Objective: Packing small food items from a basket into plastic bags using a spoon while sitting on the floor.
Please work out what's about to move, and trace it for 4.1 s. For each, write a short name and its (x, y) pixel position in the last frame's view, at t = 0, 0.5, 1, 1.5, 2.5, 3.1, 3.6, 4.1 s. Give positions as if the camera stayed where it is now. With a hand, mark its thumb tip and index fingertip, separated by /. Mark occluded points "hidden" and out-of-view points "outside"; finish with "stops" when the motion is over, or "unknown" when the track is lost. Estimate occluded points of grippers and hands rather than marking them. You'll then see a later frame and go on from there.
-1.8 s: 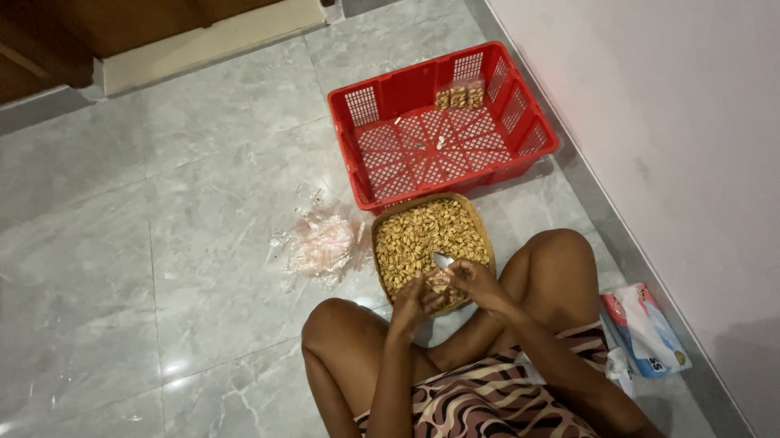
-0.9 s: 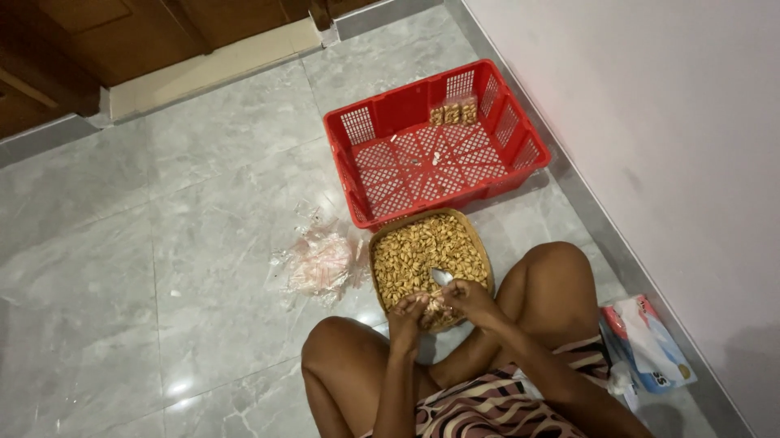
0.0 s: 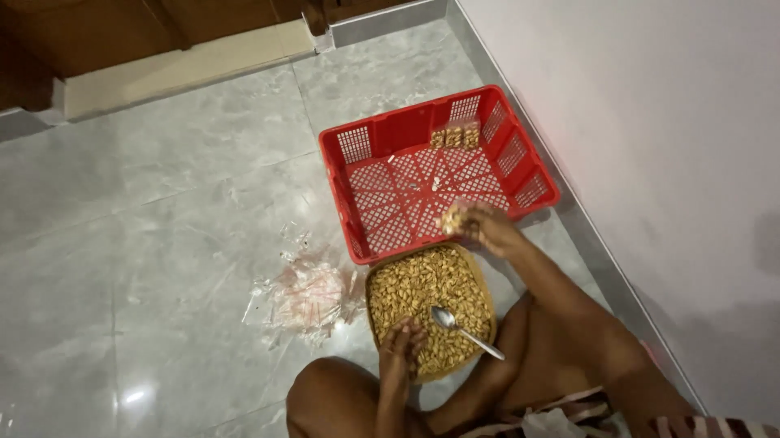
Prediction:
small clear bag of nuts: (453, 219) (462, 148) (463, 135) (466, 147) stops
white tissue: (551, 425) (551, 425) (551, 425) (551, 425) (490, 411) (440, 363) (457, 374) (447, 366)
left hand: (406, 328)/(410, 319) (397, 322)/(401, 316) (403, 323)/(409, 319) (402, 328)/(404, 321) (416, 364)/(414, 351) (439, 371)/(429, 351) (458, 394)/(450, 379) (436, 370)/(433, 363)
right hand: (462, 209)/(455, 210) (458, 140)/(458, 149) (456, 132)/(452, 133) (474, 160)/(469, 140) (498, 424)/(503, 411) (461, 369)/(462, 353) (460, 373)/(456, 360) (454, 372)/(452, 360)

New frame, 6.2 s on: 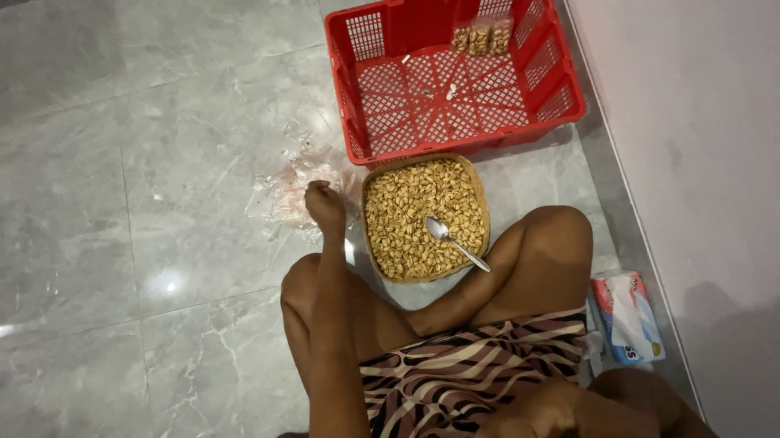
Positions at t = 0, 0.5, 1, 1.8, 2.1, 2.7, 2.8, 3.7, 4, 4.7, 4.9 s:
white tissue: hidden hidden hidden (539, 349) (539, 339) hidden hidden (558, 349) stops
small clear plastic bag: hidden (313, 190) (349, 185) (425, 236) (428, 239) (421, 247) (419, 244) stops
left hand: (325, 189)/(328, 186) (306, 187)/(307, 180) (341, 188)/(337, 179) (421, 245)/(412, 234) (425, 247)/(415, 235) (422, 252)/(421, 245) (420, 249)/(415, 243) (424, 245)/(423, 243) (420, 246)/(423, 246) (407, 241)/(404, 235) (407, 241)/(401, 231)

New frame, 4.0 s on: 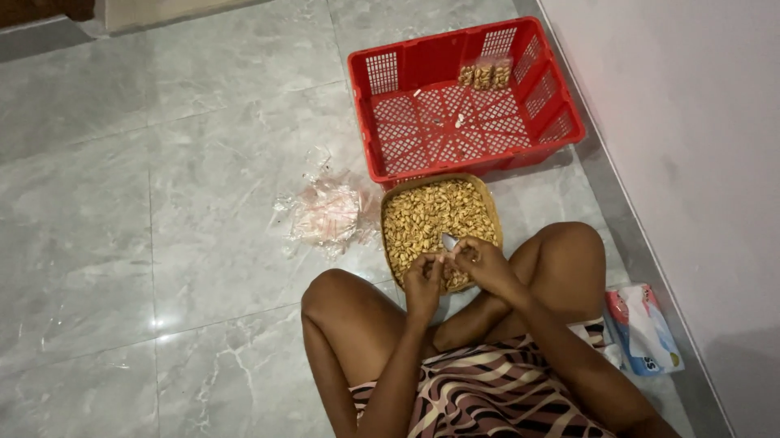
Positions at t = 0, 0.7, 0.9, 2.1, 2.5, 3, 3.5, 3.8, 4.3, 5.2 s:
metal spoon: (452, 245) (452, 245) (452, 245) (452, 245) (467, 252) (471, 219) (463, 242) (469, 237) (459, 240) (465, 258)
small clear plastic bag: (445, 257) (440, 255) (442, 252) (441, 257) (420, 248) stops
left hand: (441, 257)/(443, 258) (430, 251)/(426, 246) (428, 253)/(421, 244) (449, 264)/(443, 241) (434, 251)/(420, 232) (433, 253)/(416, 233) (433, 250)/(417, 232) (436, 249)/(421, 232) (442, 254)/(426, 238) (431, 250)/(419, 231)
right hand: (452, 256)/(452, 253) (449, 263)/(446, 258) (456, 257)/(454, 253) (446, 260)/(448, 258) (484, 264)/(486, 258) (475, 228)/(480, 231) (474, 255)/(465, 240) (480, 247)/(475, 237) (474, 248)/(468, 239) (477, 261)/(474, 258)

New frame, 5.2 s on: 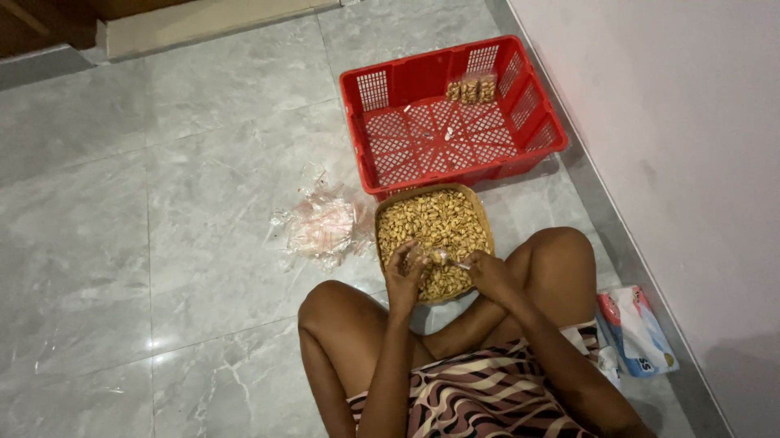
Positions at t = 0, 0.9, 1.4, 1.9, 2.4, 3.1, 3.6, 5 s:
metal spoon: (458, 264) (451, 242) (459, 272) (453, 243) (464, 228) (467, 249) (482, 227) (460, 244)
small clear plastic bag: (417, 258) (419, 260) (418, 260) (421, 258) (426, 263) (432, 261) (439, 257) (425, 254)
left hand: (425, 257)/(412, 239) (431, 258)/(422, 243) (430, 258)/(417, 243) (437, 260)/(424, 243) (440, 262)/(428, 244) (446, 265)/(433, 244) (451, 270)/(438, 245) (437, 259)/(424, 239)
right hand: (471, 266)/(467, 264) (469, 249)/(463, 243) (471, 272)/(467, 271) (469, 253)/(462, 246) (468, 240)/(463, 233) (446, 252)/(448, 251) (479, 227)/(479, 232) (470, 254)/(460, 247)

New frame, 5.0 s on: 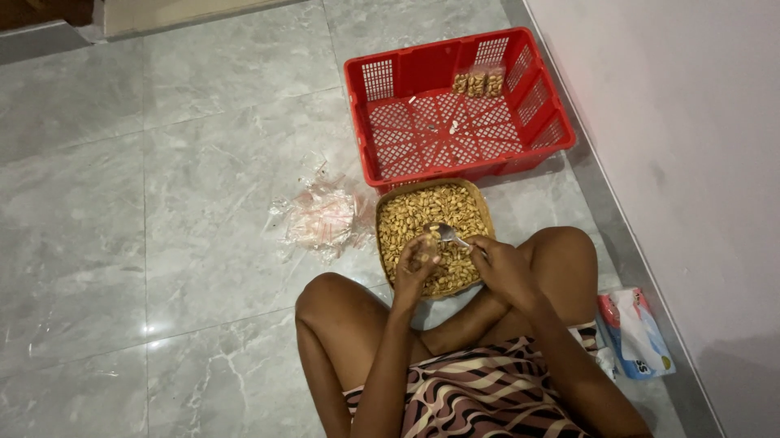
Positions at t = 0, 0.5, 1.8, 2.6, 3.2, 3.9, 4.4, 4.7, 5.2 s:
metal spoon: (463, 242) (465, 249) (462, 263) (452, 249) (470, 263) stops
small clear plastic bag: (427, 251) (421, 252) (417, 249) (425, 253) (430, 250) (437, 255) (439, 256) (444, 257) (435, 257)
left hand: (439, 256)/(427, 236) (436, 256)/(419, 236) (425, 257)/(411, 235) (436, 254)/(423, 239) (433, 259)/(422, 240) (438, 257)/(437, 253) (432, 254)/(432, 256) (432, 255)/(434, 257) (431, 253)/(429, 250)
right hand: (473, 252)/(464, 245) (476, 256)/(470, 256) (470, 266)/(464, 271) (470, 259)/(456, 246) (468, 257)/(467, 243) (430, 256)/(434, 252) (439, 248)/(442, 253) (450, 241)/(449, 244) (433, 251)/(434, 250)

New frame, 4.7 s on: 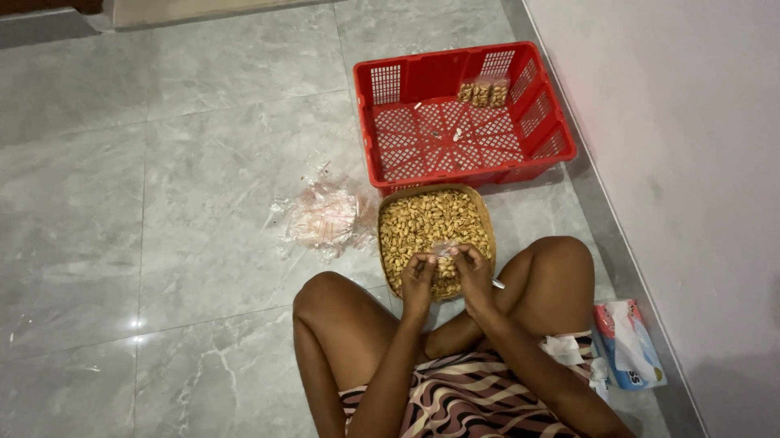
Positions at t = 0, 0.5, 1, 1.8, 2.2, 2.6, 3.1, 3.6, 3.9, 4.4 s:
left hand: (432, 258)/(434, 260) (432, 255)/(430, 253) (433, 258)/(431, 256) (445, 260)/(441, 257) (437, 263)/(429, 248) (437, 258)/(437, 260) (448, 267)/(440, 257) (440, 259)/(438, 256) (429, 253)/(432, 254) (435, 262)/(432, 252)
right hand: (451, 245)/(450, 248) (434, 253)/(435, 253) (434, 252)/(435, 252) (457, 244)/(455, 243) (445, 259)/(441, 259) (441, 263)/(444, 257) (445, 257)/(448, 257) (443, 264)/(444, 261) (451, 260)/(450, 252) (451, 260)/(447, 252)

